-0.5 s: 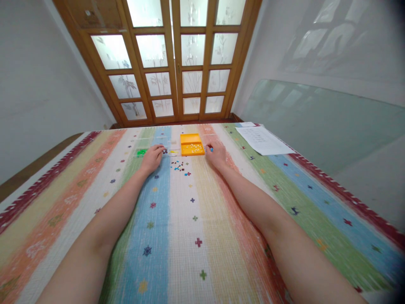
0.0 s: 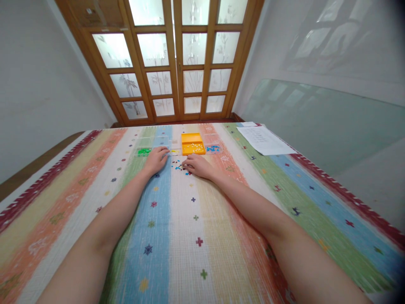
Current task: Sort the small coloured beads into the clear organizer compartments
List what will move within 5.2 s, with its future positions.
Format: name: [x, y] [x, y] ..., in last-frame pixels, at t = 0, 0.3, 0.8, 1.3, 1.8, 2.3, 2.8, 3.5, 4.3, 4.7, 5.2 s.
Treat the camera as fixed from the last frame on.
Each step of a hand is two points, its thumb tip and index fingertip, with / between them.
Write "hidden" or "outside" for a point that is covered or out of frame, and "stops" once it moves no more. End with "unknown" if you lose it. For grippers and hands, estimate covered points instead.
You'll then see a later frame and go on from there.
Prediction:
small white bead: hidden [183, 165] [190, 157] [199, 147] hidden hidden hidden hidden hidden hidden hidden
small dark red bead: hidden hidden hidden hidden [176, 161] [176, 160] [174, 156] [154, 148] hidden hidden hidden
small dark red bead: hidden hidden hidden hidden hidden hidden hidden hidden [172, 162] [172, 158] [160, 149]
left hand: [167, 156]/[171, 152] [171, 159]/[175, 155] [178, 163]/[181, 162] [178, 164]/[182, 163] [176, 163]/[179, 162] [177, 163]/[177, 164] [174, 159]/[175, 160] [154, 148]/[154, 145] [173, 163]/[173, 164] [171, 159]/[172, 160] [159, 150]/[162, 150]
right hand: [186, 166]/[183, 166] [185, 168]/[183, 168] [191, 158]/[190, 159] [202, 150]/[200, 148] [198, 154]/[195, 153] [197, 155]/[195, 155] [197, 154]/[195, 155] [196, 155]/[195, 157] stops

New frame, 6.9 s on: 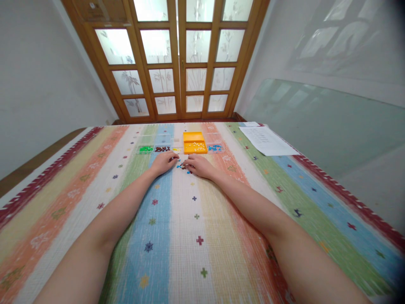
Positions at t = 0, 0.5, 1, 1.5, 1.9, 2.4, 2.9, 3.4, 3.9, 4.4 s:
small white bead: hidden [185, 163] [188, 159] [202, 146] hidden hidden hidden hidden hidden hidden
small dark red bead: hidden hidden hidden [182, 164] [183, 164] [170, 151] [163, 149] hidden hidden hidden
left hand: [177, 160]/[180, 160] [178, 162]/[180, 162] [182, 166]/[181, 165] [182, 165]/[182, 166] [182, 165]/[183, 166] [170, 153]/[171, 153] [162, 149]/[163, 148] [165, 151]/[167, 149] [176, 158]/[177, 158] [182, 165]/[184, 165]
right hand: [186, 167]/[183, 167] [187, 165]/[186, 166] [191, 160]/[189, 161] [205, 148]/[202, 147] [204, 149]/[200, 146] [199, 154]/[194, 154] [198, 155]/[194, 155] [197, 155]/[193, 155] [187, 166]/[183, 165] [190, 162]/[189, 164]

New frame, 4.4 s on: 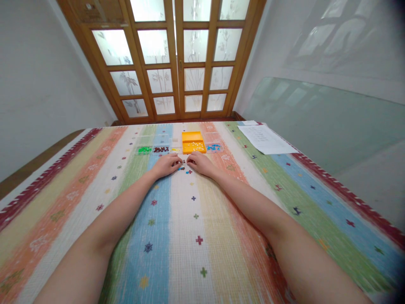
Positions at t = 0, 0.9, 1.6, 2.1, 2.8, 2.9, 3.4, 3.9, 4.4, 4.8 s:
small blue bead: hidden hidden hidden hidden hidden hidden [188, 161] [213, 142] hidden hidden
left hand: [181, 165]/[183, 165] [181, 155]/[182, 155] [187, 158]/[187, 157] [189, 166]/[189, 163] [183, 160]/[183, 160] [184, 163]/[184, 160] [182, 162]/[184, 159] [177, 158]/[180, 159] [168, 163]/[174, 161] [173, 162]/[174, 163]
right hand: [189, 162]/[188, 164] [205, 148]/[202, 148] [200, 151]/[197, 152] [198, 153]/[196, 154] [193, 158]/[191, 158] [191, 160]/[188, 159] [190, 160]/[189, 162] [215, 144]/[213, 143] [198, 154]/[195, 153] [188, 163]/[185, 162]

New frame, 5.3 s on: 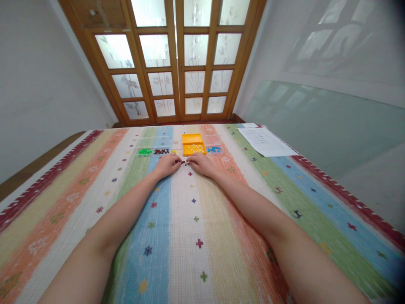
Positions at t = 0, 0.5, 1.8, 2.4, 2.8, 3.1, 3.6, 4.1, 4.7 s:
small blue bead: hidden hidden hidden [194, 155] [212, 145] hidden hidden hidden hidden
small dark red bead: hidden hidden hidden hidden hidden hidden [181, 163] [176, 155] [160, 149]
left hand: [180, 164]/[181, 164] [183, 166]/[186, 167] [164, 151]/[166, 149] [180, 164]/[184, 163] [181, 164]/[184, 164] [180, 163]/[184, 163] [180, 164]/[182, 165] [175, 157]/[177, 156] [160, 150]/[161, 148]
right hand: [191, 162]/[186, 163] [193, 160]/[189, 161] [181, 171]/[179, 167] [197, 156]/[194, 158] [213, 146]/[211, 147] [218, 146]/[214, 144] [212, 147]/[209, 147] [207, 150]/[203, 149] [202, 153]/[198, 152]

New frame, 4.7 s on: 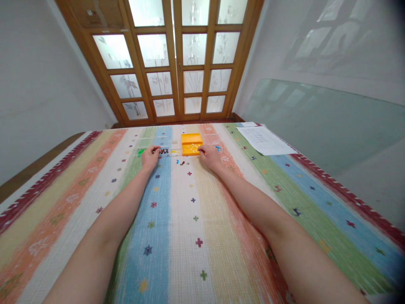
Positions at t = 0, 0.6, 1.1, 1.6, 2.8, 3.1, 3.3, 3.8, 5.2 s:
left hand: [159, 150]/[160, 148] [163, 151]/[167, 150] [158, 152]/[162, 151] [166, 154]/[167, 157] [180, 159]/[184, 159] [175, 156]/[179, 157] [175, 158]/[179, 158] [179, 164]/[182, 164] [159, 150]/[160, 145]
right hand: [202, 152]/[197, 152] [181, 168]/[177, 162] [182, 166]/[180, 165] [183, 164]/[183, 165] [192, 156]/[191, 159] [187, 161]/[184, 161] [186, 163]/[182, 164] [188, 162]/[187, 165] [194, 156]/[193, 159]

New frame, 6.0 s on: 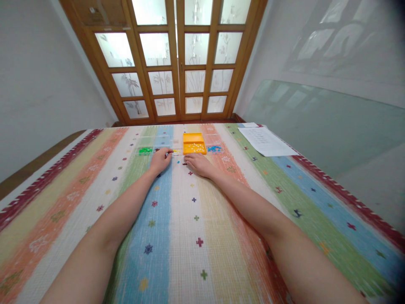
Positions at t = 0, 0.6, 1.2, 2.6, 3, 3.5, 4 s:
left hand: [171, 154]/[174, 153] [182, 165]/[183, 165] [180, 162]/[180, 163] [173, 155]/[175, 155] [173, 154]/[174, 155] [180, 160]/[181, 161] [186, 166]/[187, 166]
right hand: [187, 161]/[183, 161] [212, 146]/[210, 149] [206, 148]/[205, 150] [188, 163]/[184, 161] [181, 170]/[176, 167] [202, 149]/[199, 146] [204, 148]/[203, 150]

